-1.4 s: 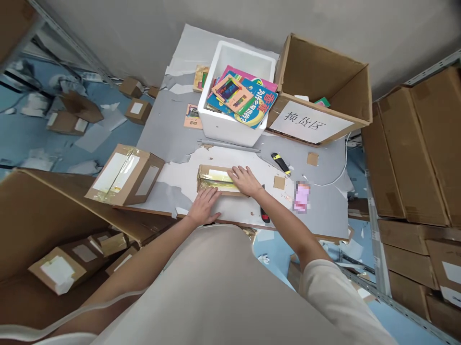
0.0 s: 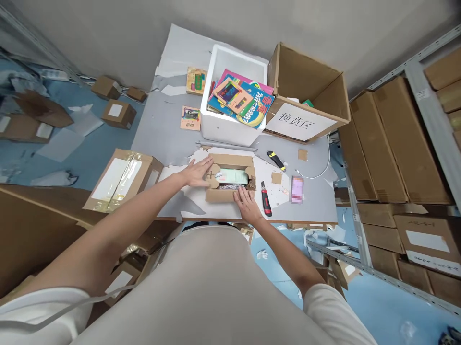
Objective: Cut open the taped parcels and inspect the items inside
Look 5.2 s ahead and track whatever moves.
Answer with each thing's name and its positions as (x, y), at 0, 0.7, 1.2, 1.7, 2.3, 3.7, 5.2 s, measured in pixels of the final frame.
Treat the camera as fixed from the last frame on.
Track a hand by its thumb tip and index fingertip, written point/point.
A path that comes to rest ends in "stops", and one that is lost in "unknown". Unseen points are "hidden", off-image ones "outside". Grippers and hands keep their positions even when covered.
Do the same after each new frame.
small taped cardboard parcel: (230, 178) (230, 181) (230, 181) (230, 180) (228, 179) (229, 181) (225, 155)
green and white product box: (233, 176) (233, 176) (233, 176) (233, 176) (222, 176) (224, 170) (253, 189)
left hand: (212, 186)/(215, 161) (197, 187)/(221, 173) (200, 187)/(209, 173) (209, 196)/(214, 162) (207, 195)/(212, 162) (209, 195)/(211, 161) (244, 201)/(243, 160)
right hand: (242, 206)/(234, 194) (239, 211)/(232, 198) (240, 210)/(233, 196) (234, 213)/(234, 196) (225, 182)/(216, 180) (226, 184)/(226, 166) (247, 204)/(271, 168)

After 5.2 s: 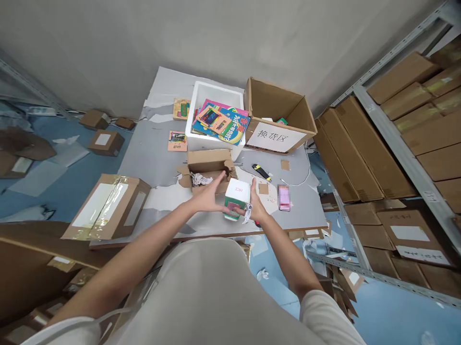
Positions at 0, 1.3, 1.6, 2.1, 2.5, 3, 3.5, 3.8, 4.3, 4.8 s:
green and white product box: (236, 199) (223, 203) (223, 212) (223, 212) (222, 211) (222, 210) (223, 211) (227, 212) (226, 212) (212, 205)
left hand: (229, 212)/(226, 174) (197, 205)/(209, 202) (214, 212)/(215, 204) (220, 224)/(215, 207) (218, 224)/(219, 219) (220, 217)/(217, 208) (224, 223)/(223, 205) (221, 221)/(225, 214) (226, 220)/(231, 204) (188, 203)/(196, 198)
right hand: (233, 215)/(252, 178) (240, 214)/(251, 189) (227, 222)/(220, 203) (230, 219)/(231, 209) (229, 213)/(226, 208) (230, 215)/(224, 209) (224, 223)/(219, 211) (223, 224)/(231, 200) (222, 224)/(234, 196) (242, 220)/(243, 203)

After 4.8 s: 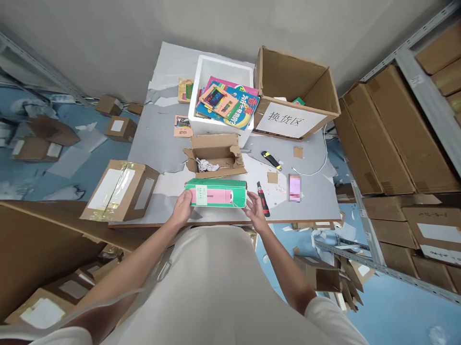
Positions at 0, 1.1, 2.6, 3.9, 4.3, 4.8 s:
green and white product box: (216, 194) (217, 199) (214, 200) (227, 199) (220, 195) (219, 201)
left hand: (190, 191)/(200, 186) (216, 214)/(211, 187) (216, 209)/(214, 196) (227, 208)/(229, 192) (218, 211)/(214, 206) (218, 213)/(212, 190)
right hand: (246, 211)/(249, 192) (219, 213)/(214, 194) (216, 209)/(209, 196) (233, 197)/(228, 197) (231, 198)/(225, 199) (216, 206)/(220, 201)

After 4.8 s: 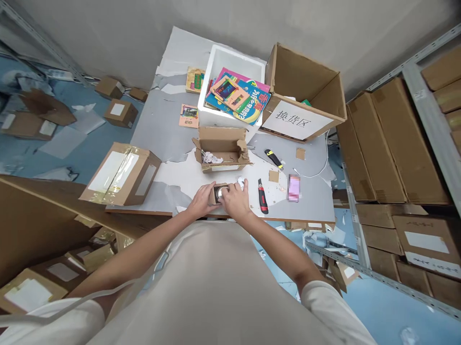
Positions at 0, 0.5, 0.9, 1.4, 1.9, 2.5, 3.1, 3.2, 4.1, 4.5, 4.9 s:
green and white product box: (220, 194) (217, 195) (219, 189) (218, 180) (218, 180) (218, 180) (218, 180) (218, 180) (216, 191) stops
light blue thermos bottle: (221, 194) (222, 191) (241, 166) (248, 168) (260, 168) (262, 168) (254, 166) (250, 166) (228, 190) (220, 195) (218, 194)
left hand: (220, 205)/(217, 182) (220, 203)/(219, 186) (232, 197)/(217, 170) (227, 194)/(233, 183) (242, 197)/(240, 189) (253, 199)/(237, 185) (238, 195)/(229, 182) (226, 191)/(227, 181) (225, 204)/(221, 180) (221, 203)/(217, 182) (220, 204)/(210, 180)
right hand: (220, 198)/(224, 194) (223, 197)/(224, 187) (263, 141)/(265, 136) (274, 144)/(268, 138) (285, 143)/(275, 138) (283, 147)/(274, 138) (281, 148)/(273, 137) (287, 149)/(274, 137) (237, 202)/(243, 185) (217, 201)/(221, 195) (218, 203)/(219, 194)

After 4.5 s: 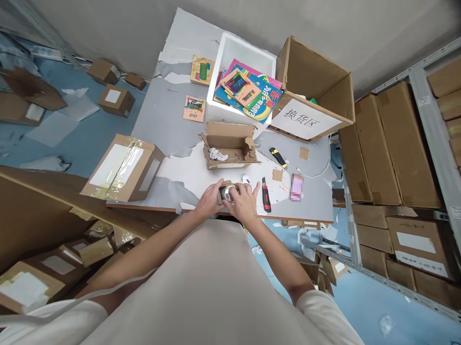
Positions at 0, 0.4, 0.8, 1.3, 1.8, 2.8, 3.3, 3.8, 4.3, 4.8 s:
green and white product box: (224, 193) (222, 192) (228, 189) (227, 194) (228, 192) (232, 193) (362, 127) (323, 80) (309, 98) (309, 97)
left hand: (228, 202)/(225, 180) (228, 202)/(218, 179) (222, 203)/(225, 194) (220, 202)/(219, 188) (219, 200)/(221, 189) (218, 171)/(228, 162) (220, 167)/(228, 160) (216, 170)/(226, 162) (223, 169)/(225, 161) (219, 170)/(224, 166)
right hand: (225, 200)/(228, 194) (226, 202)/(227, 193) (236, 200)/(234, 195) (232, 204)/(229, 190) (227, 212)/(227, 195) (231, 205)/(229, 195) (352, 143)/(392, 130) (325, 79)/(337, 70) (300, 95)/(305, 100) (302, 113)/(305, 105)

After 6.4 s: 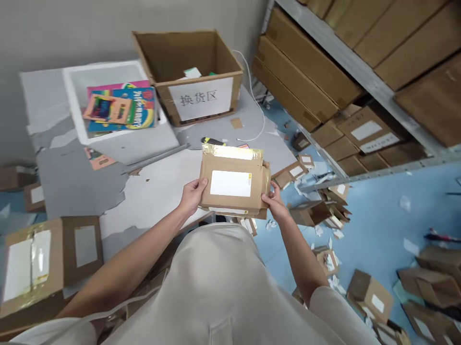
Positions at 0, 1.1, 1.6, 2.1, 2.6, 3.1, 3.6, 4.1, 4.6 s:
small taped cardboard parcel: (233, 181) (262, 212) (262, 212) hidden hidden hidden hidden hidden hidden
taped cardboard parcel with white labels: (49, 259) (49, 259) (49, 260) (62, 259) (169, 194) (175, 197) (176, 196) (178, 199) (176, 200)
left hand: (209, 180)/(210, 182) (229, 188)/(226, 186) (69, 278)/(47, 292) (22, 304)/(31, 298) (136, 212)/(127, 205) (155, 220)/(145, 210) (146, 216)/(149, 213) (145, 211)/(150, 212) (153, 227)/(154, 217)
right hand: (261, 194)/(269, 181) (290, 211)/(291, 209) (140, 202)/(141, 195) (48, 237)/(58, 221) (185, 202)/(189, 193) (198, 203)/(196, 191) (193, 192)/(193, 190) (192, 187)/(193, 189) (196, 204)/(193, 192)

